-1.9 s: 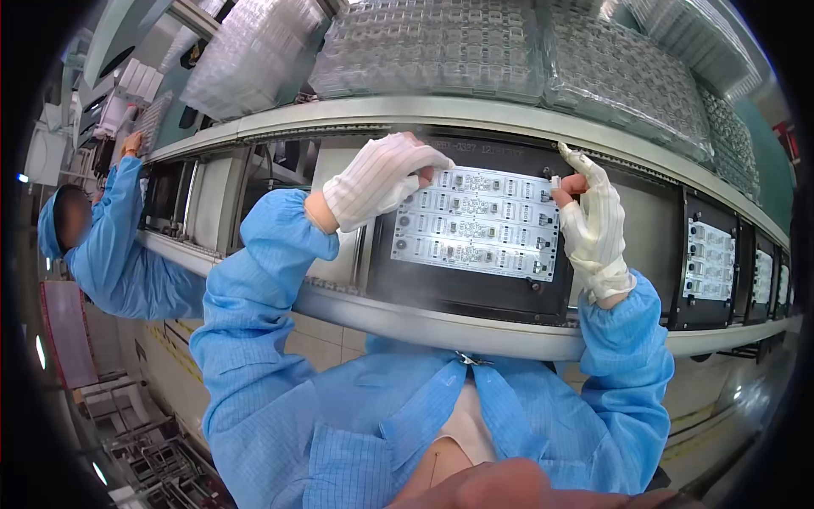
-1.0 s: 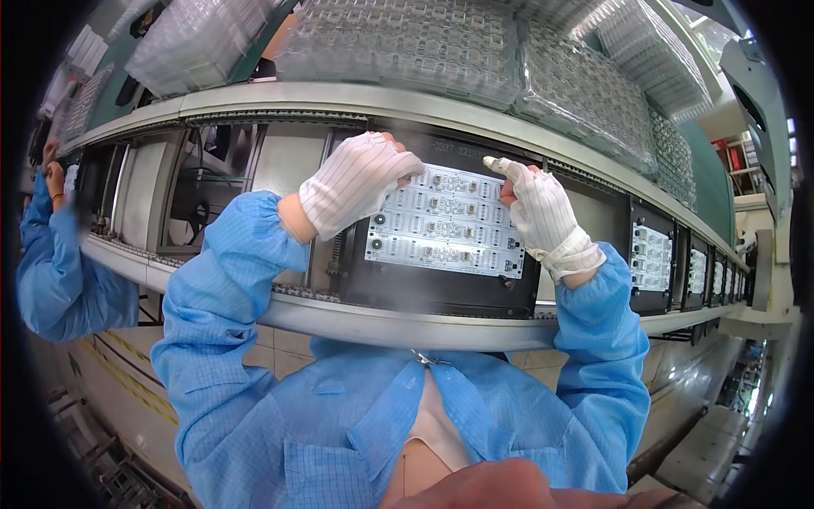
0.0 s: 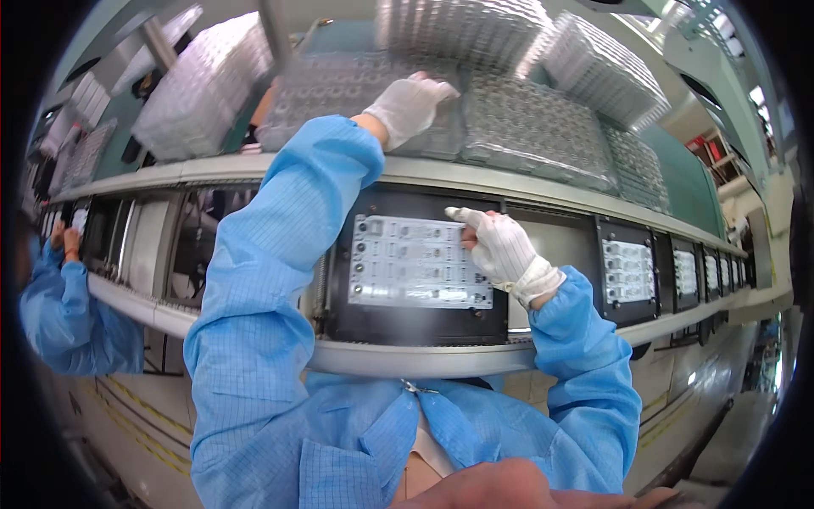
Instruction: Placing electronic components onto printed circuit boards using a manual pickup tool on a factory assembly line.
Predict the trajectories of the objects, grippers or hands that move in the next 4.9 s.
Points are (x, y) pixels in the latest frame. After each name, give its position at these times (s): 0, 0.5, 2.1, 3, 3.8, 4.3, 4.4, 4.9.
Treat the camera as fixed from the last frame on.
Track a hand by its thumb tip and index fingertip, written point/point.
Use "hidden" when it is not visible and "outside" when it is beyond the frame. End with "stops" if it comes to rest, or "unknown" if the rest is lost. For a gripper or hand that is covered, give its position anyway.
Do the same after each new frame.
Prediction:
small white connector: hidden hidden (494, 216) (470, 247) (484, 258) (493, 264) (493, 264) hidden
left hand: (434, 103)/(454, 96) (428, 89)/(440, 82) (364, 247)/(388, 235) (370, 261)/(382, 239) (378, 214)/(395, 198) (413, 81)/(429, 70) (407, 82)/(425, 75) (404, 170)/(430, 152)
right hand: (482, 239)/(459, 214) (582, 148)/(574, 122) (497, 230)/(502, 195) (481, 256)/(472, 207) (494, 260)/(466, 237) (547, 217)/(532, 185) (574, 188)/(561, 156) (578, 147)/(570, 123)

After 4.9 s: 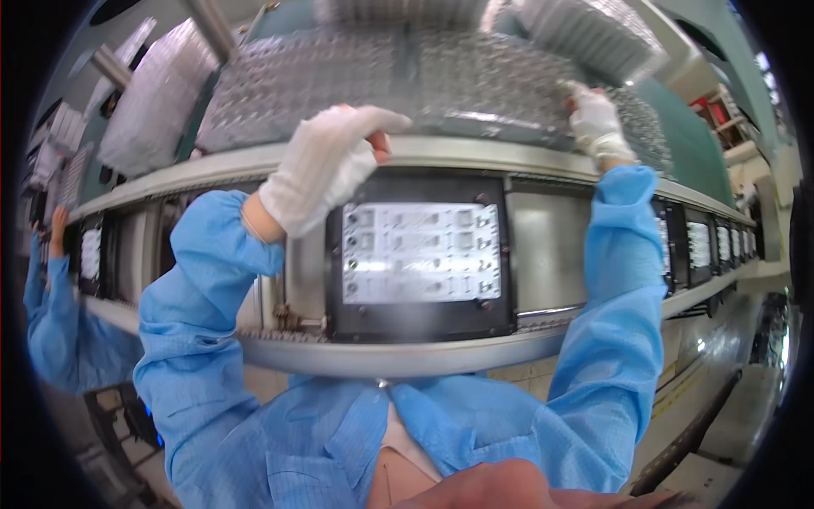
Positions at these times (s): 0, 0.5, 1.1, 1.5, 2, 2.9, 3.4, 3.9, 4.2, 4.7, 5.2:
small white connector: hidden (546, 130) (505, 186) (471, 235) hidden hidden hidden hidden hidden hidden hidden
small white connector: hidden hidden hidden hidden hidden hidden hidden hidden (540, 182) (509, 165) (505, 167)
left hand: (371, 150)/(397, 127) (364, 266)/(386, 248) (362, 261)/(387, 247) (371, 262)/(391, 254) (379, 266)/(387, 252) (351, 68)/(365, 55) (342, 51)/(355, 40) (349, 200)/(373, 178) (341, 265)/(360, 247) (358, 282)/(377, 263) (353, 274)/(373, 261)
right hand: (579, 105)/(568, 80) (555, 132)/(545, 100) (511, 194)/(510, 160) (486, 239)/(478, 192) (497, 257)/(466, 227) (537, 230)/(542, 195) (572, 165)/(565, 134) (589, 124)/(585, 90) (540, 181)/(558, 159) (509, 171)/(520, 150) (502, 173)/(515, 152)

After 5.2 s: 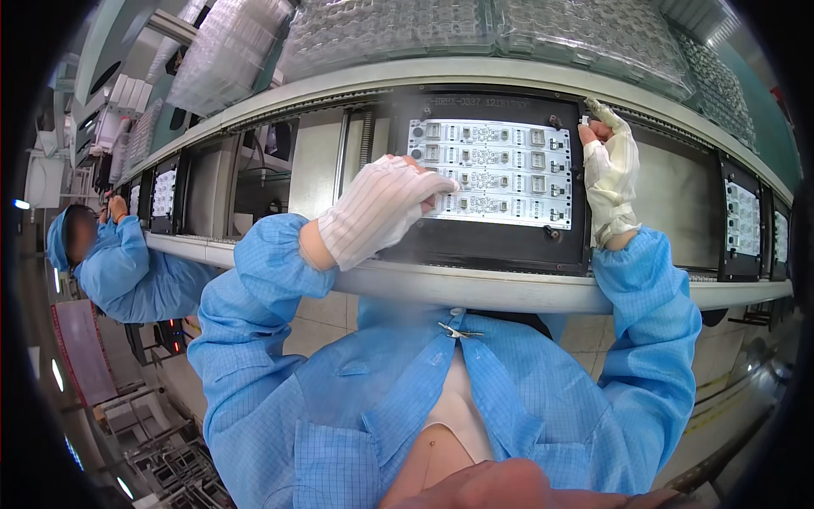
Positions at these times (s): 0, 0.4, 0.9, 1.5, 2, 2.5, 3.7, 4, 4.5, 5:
small white connector: (584, 121) (587, 122) (564, 205) hidden hidden hidden hidden hidden hidden hidden
left hand: (423, 203)/(444, 192) (433, 207)/(461, 190) (421, 210)/(440, 194) (421, 202)/(438, 180) (431, 189)/(449, 170) (469, 154)/(484, 137) (485, 191)/(498, 178) (489, 208)/(517, 196) (441, 162)/(473, 151) (427, 149)/(464, 136)
right hand: (581, 126)/(595, 107) (586, 128)/(599, 108) (576, 216)/(566, 166) (580, 225)/(550, 185) (566, 222)/(540, 188) (557, 162)/(534, 134) (572, 208)/(545, 177) (589, 223)/(561, 188) (620, 120)/(597, 78) (596, 102)/(563, 62)

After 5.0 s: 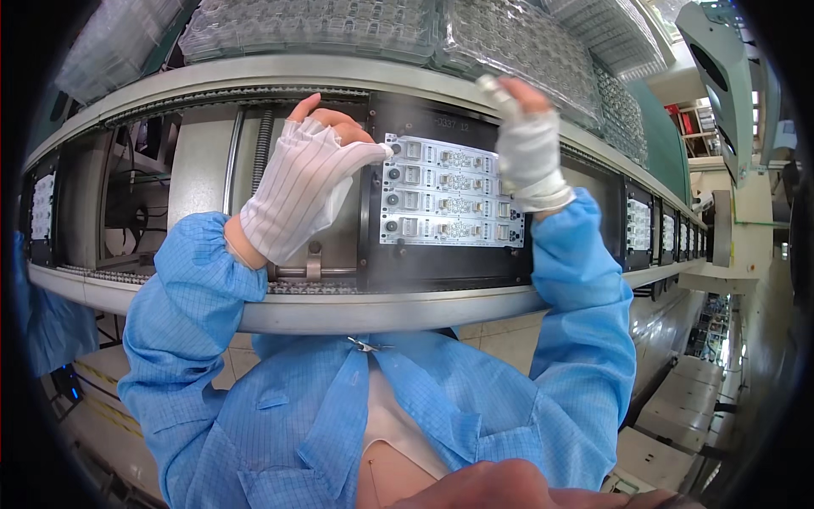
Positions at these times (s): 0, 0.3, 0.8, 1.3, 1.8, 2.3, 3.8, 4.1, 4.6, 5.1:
black carrier pallet with white circuit board panel: (453, 191) (453, 191) (453, 191) (453, 191) (453, 191) (453, 191) (488, 200) (520, 201) (588, 221) (588, 221)
black carrier pallet with white circuit board panel: hidden hidden hidden hidden hidden hidden (48, 211) (48, 211) (48, 211) (64, 187)
left hand: (334, 161)/(380, 149) (335, 159)/(375, 137) (354, 183)/(376, 151) (361, 179)/(389, 149) (359, 182)/(384, 160) (389, 196)/(404, 175) (393, 188)/(411, 156) (418, 206)/(438, 167) (137, 161)/(135, 150) (93, 192)/(94, 196)
right hand: (507, 117)/(487, 77) (505, 133)/(480, 95) (516, 153)/(494, 110) (450, 144)/(407, 103) (453, 107)/(410, 74) (479, 74)/(446, 31) (557, 204)/(553, 173) (446, 261)/(411, 252) (518, 228)/(508, 215) (521, 208)/(515, 198)

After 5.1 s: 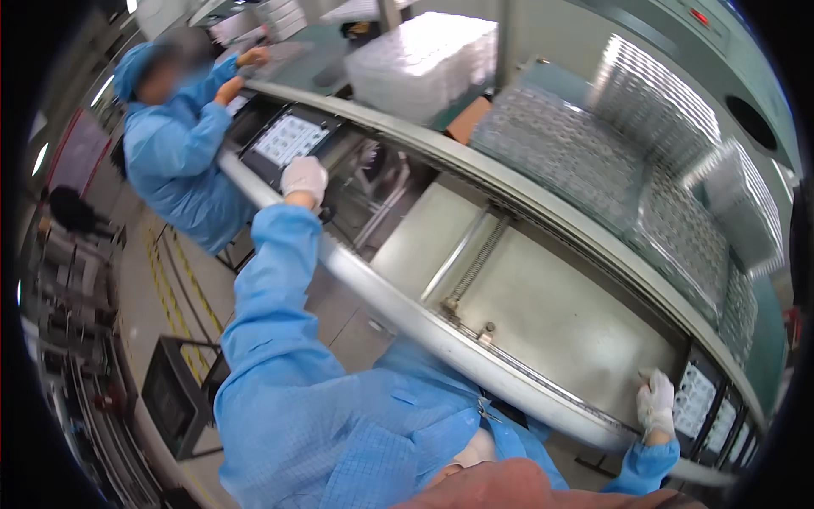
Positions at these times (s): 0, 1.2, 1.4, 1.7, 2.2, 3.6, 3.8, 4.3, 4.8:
black carrier pallet with white circuit board panel: (290, 140) (524, 293) stops
small white connector: hidden hidden (452, 104) (478, 169) (541, 236) hidden hidden hidden hidden
left hand: (313, 170)/(309, 172) (338, 84)/(348, 77) (351, 70)/(361, 65) (391, 93)/(405, 87) (468, 215)/(480, 211) (501, 221)/(524, 202) (498, 214)/(518, 199) (490, 217)/(507, 207) (504, 148)/(518, 141)
right hand: (647, 383)/(645, 374) (484, 100)/(484, 82) (455, 110)/(454, 92) (480, 175)/(481, 157) (540, 243)/(545, 226) (579, 296)/(570, 261) (581, 294)/(567, 259) (579, 288)/(564, 252) (567, 293)/(562, 269)

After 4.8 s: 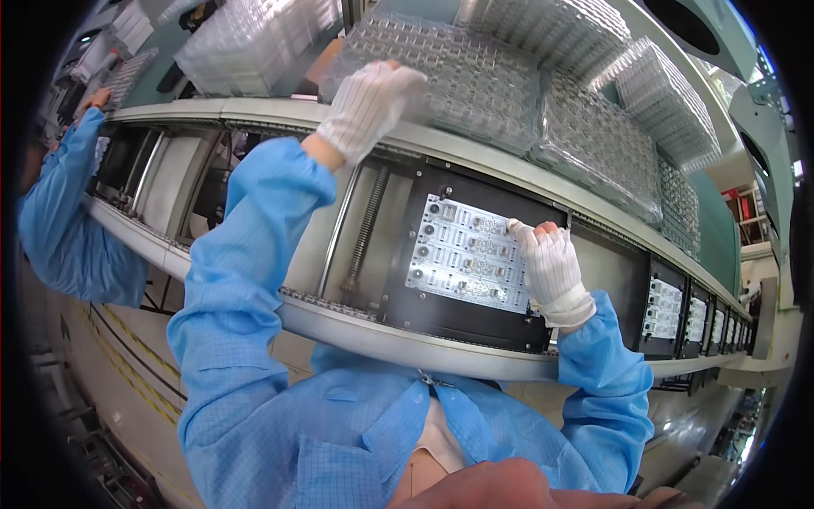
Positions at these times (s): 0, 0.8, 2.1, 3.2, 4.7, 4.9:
left hand: (402, 94)/(420, 80) (443, 155)/(466, 142) (437, 237)/(461, 224) (423, 222)/(443, 204) (453, 44)/(475, 35) (445, 63)/(476, 53)
right hand: (527, 246)/(515, 222) (606, 123)/(603, 109) (560, 224)/(566, 198) (536, 266)/(517, 228) (579, 211)/(571, 180) (642, 180)/(642, 153)

